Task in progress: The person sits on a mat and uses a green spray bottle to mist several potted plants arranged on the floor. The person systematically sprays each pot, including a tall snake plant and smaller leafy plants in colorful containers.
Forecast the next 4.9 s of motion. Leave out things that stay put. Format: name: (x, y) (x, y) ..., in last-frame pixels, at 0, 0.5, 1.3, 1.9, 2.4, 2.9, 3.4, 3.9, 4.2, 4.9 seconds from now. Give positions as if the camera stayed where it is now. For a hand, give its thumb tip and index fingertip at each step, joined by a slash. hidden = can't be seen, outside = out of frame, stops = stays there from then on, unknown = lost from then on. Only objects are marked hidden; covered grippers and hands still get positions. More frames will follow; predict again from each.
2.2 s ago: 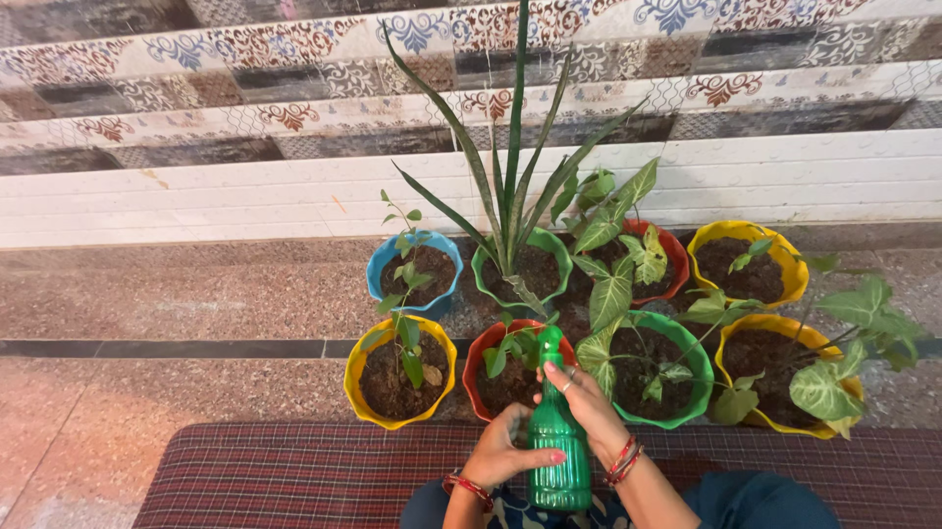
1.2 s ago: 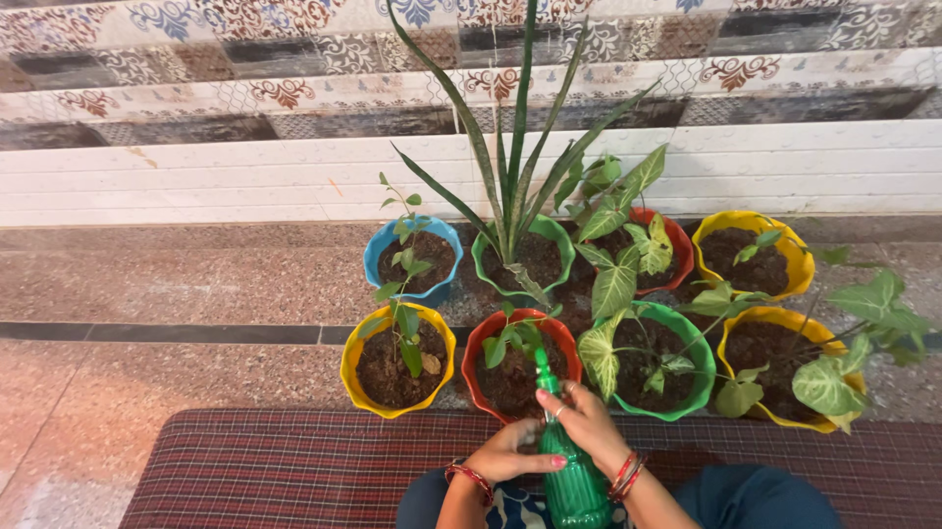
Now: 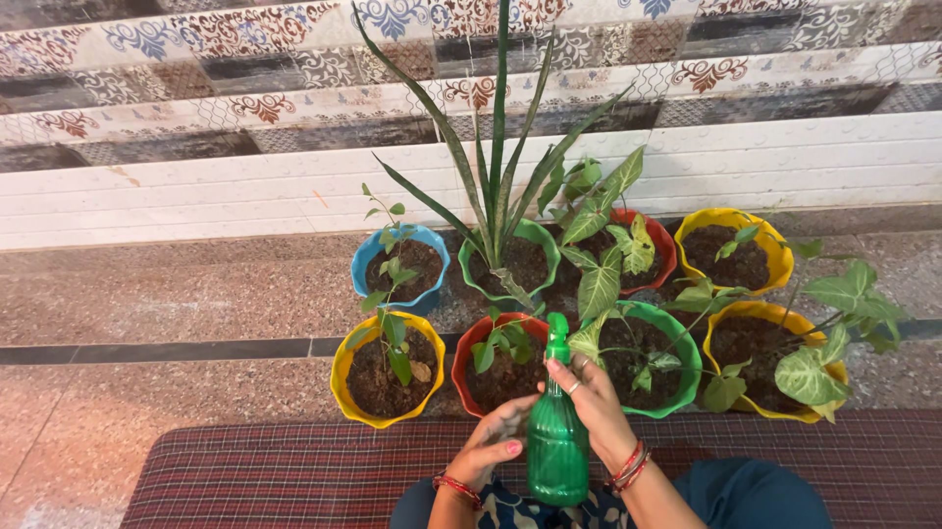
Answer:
green spray bottle: (558, 423) (556, 449) (592, 465) (666, 410) (684, 370) (716, 406) (687, 460) (691, 471) (723, 472) (680, 417)
left hand: (517, 443)/(537, 399) (529, 434)/(534, 424) (560, 464)/(565, 434) (655, 436)/(646, 391) (685, 410)/(652, 361) (718, 446)/(682, 401) (695, 489)/(652, 458) (700, 507)/(656, 465) (728, 506)/(687, 446) (700, 466)/(645, 399)
right hand: (554, 366)/(546, 365) (535, 382)/(534, 392) (570, 410)/(566, 394) (641, 346)/(633, 355) (679, 311)/(669, 327) (730, 344)/(713, 354) (695, 395)/(678, 400) (702, 406)/(685, 410) (756, 413)/(734, 414) (686, 353)/(671, 359)

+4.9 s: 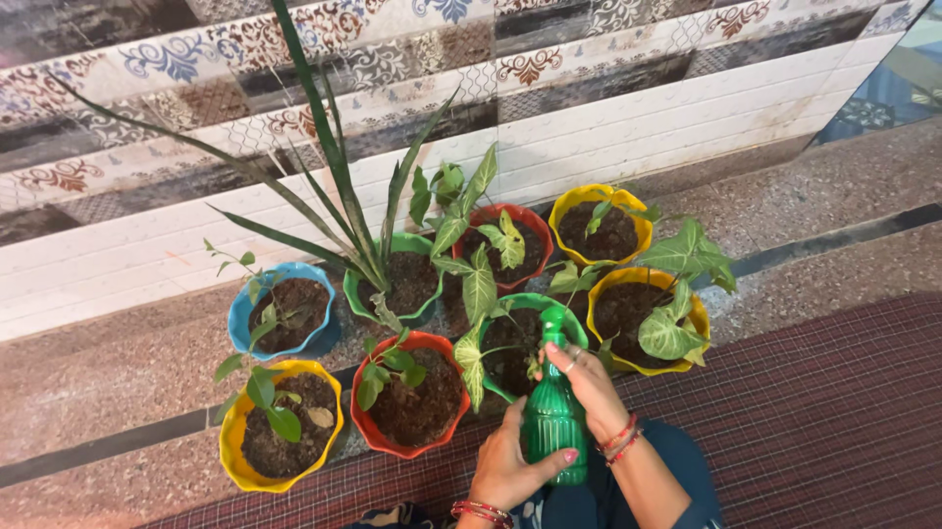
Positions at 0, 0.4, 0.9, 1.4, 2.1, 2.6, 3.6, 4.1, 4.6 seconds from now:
green spray bottle: (555, 408) (645, 401) (679, 409) (719, 352) (755, 350) (761, 294) (671, 210) (649, 201) (666, 207)
left hand: (573, 456)/(523, 398) (641, 482)/(602, 393) (667, 456)/(627, 394) (722, 483)/(663, 373) (746, 465)/(695, 374) (762, 454)/(713, 346) (687, 320)/(641, 240) (668, 295)/(611, 230) (680, 291)/(624, 232)
right hand: (551, 344)/(542, 352) (682, 342)/(663, 341) (734, 368)/(703, 371) (757, 293)/(726, 299) (800, 285)/(758, 288) (760, 220)/(733, 240) (646, 160)/(643, 186) (630, 146)/(624, 164) (644, 154)/(642, 171)

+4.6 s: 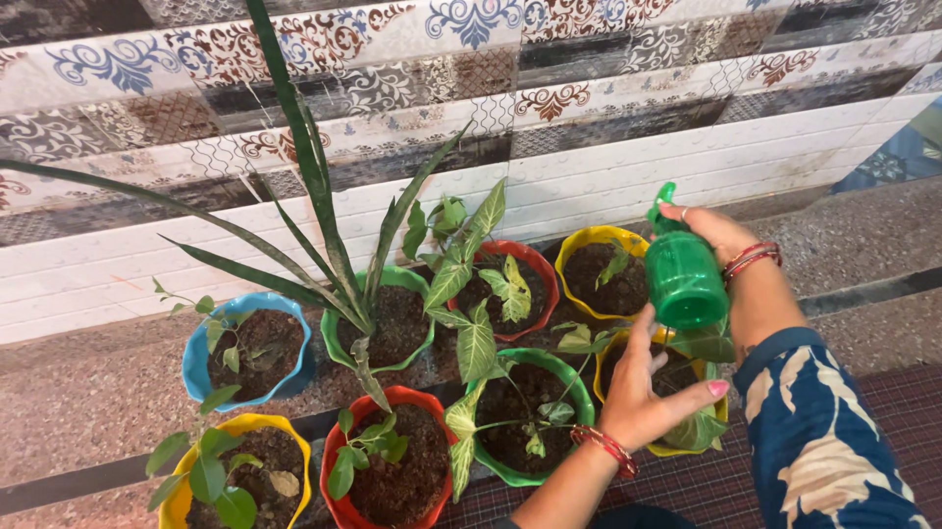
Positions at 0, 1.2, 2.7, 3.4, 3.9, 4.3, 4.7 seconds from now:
green spray bottle: (681, 266) (557, 346) (524, 274) (451, 255) (461, 287) (530, 307) (539, 366)
left hand: (719, 392)/(646, 304) (616, 438)/(550, 393) (546, 389)/(496, 332) (476, 360)/(420, 315) (511, 398)/(428, 346) (575, 440)/(497, 366) (572, 460)/(515, 420)
right hand: (661, 207)/(657, 224) (522, 291)/(522, 312) (497, 213)/(495, 233) (419, 198)/(420, 217) (415, 235)/(425, 259) (497, 247)/(499, 273) (509, 298)/(496, 313)

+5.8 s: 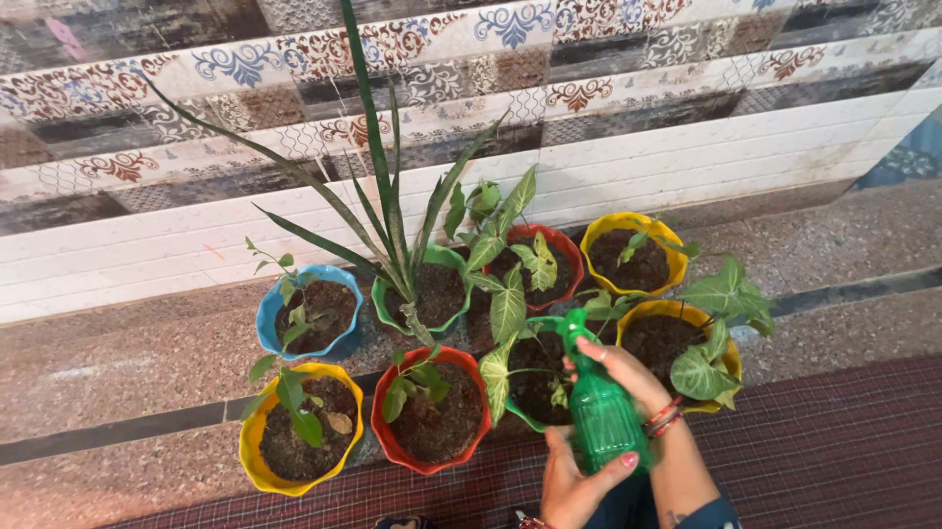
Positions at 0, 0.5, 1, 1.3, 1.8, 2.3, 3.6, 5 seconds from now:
green spray bottle: (601, 404) (638, 430) (625, 468) (595, 463) (582, 486) (568, 465) (474, 457) (472, 489)
left hand: (631, 458)/(581, 430) (646, 505)/(614, 449) outside/(599, 474) outside/(577, 472) outside/(556, 494) outside/(538, 474) (460, 482)/(455, 463) (464, 502)/(470, 464)
right hand: (581, 342)/(570, 364) (647, 364)/(628, 380) (644, 407)/(626, 405) (601, 399)/(587, 412) (583, 416)/(571, 431) (547, 399)/(538, 407) (466, 395)/(452, 394) (429, 448)/(426, 438)

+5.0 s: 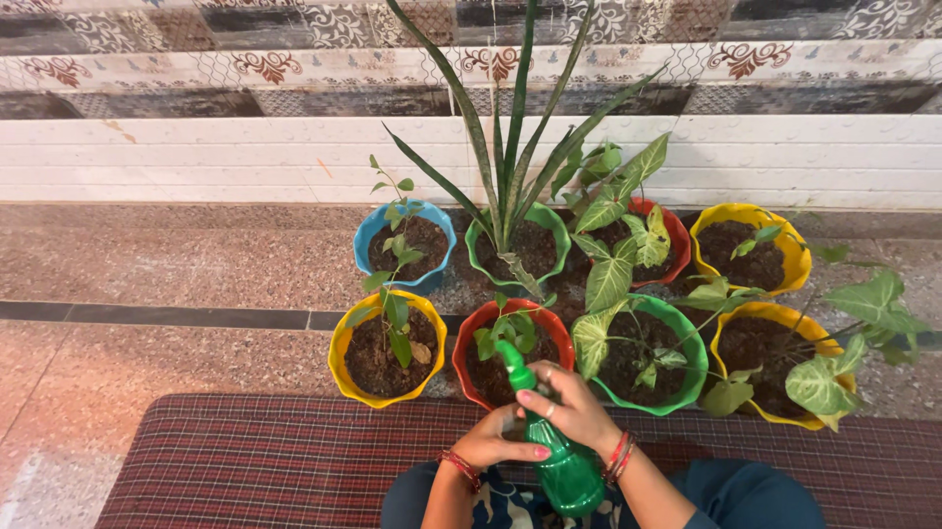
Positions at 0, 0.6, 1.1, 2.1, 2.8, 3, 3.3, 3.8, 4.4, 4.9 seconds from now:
green spray bottle: (553, 444) (565, 449) (554, 446) (483, 397) (428, 340) (412, 343) (421, 350) (427, 367) (471, 405) (433, 360)
left hand: (542, 453)/(549, 420) (551, 461)/(559, 440) (548, 449)/(554, 427) (458, 395)/(459, 367) (410, 396)/(425, 340) (402, 393)/(411, 345) (405, 402)/(418, 346) (391, 398)/(423, 351) (425, 376)/(459, 354) (394, 375)/(416, 346)
right hand: (521, 394)/(516, 385) (543, 385)/(538, 388) (529, 391)/(526, 385) (435, 368)/(426, 335) (390, 294)/(383, 299) (365, 301)/(363, 306) (390, 300)/(382, 302) (405, 316)/(398, 316) (419, 364)/(418, 368) (408, 314)/(403, 330)

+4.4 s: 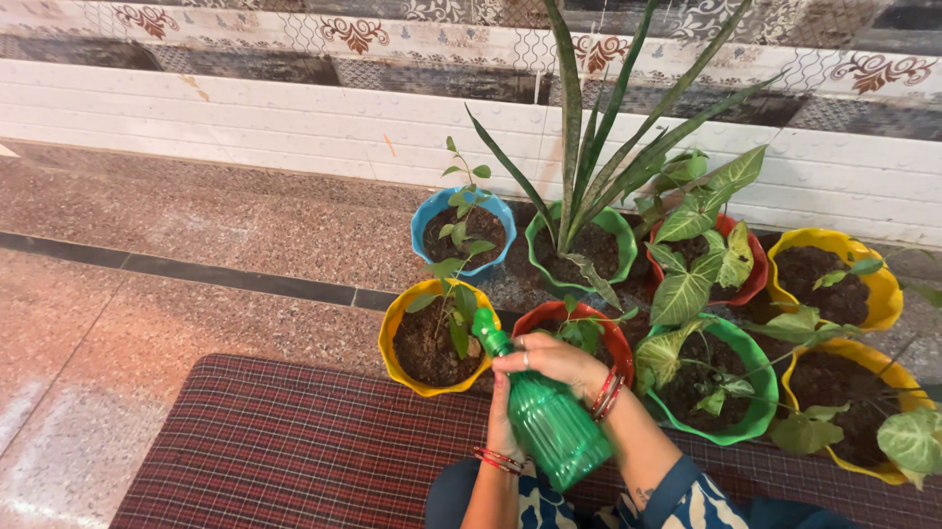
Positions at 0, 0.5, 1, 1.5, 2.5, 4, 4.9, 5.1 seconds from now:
green spray bottle: (545, 411) (506, 358) (509, 347) (538, 313) (516, 243) (529, 265) (537, 262) (521, 247)
left hand: (496, 373)/(529, 354) (466, 367)/(487, 340) (464, 363)/(496, 344) (481, 360)/(516, 335) (512, 317)/(515, 306) (522, 313)/(529, 303) (526, 317)/(536, 302) (512, 315)/(523, 292)
right hand: (499, 361)/(495, 364) (486, 306)/(478, 322) (500, 293)/(488, 304) (540, 258)/(545, 256) (491, 194)/(495, 203) (487, 225)/(495, 241) (492, 222)/(501, 236) (476, 206)/(482, 220)

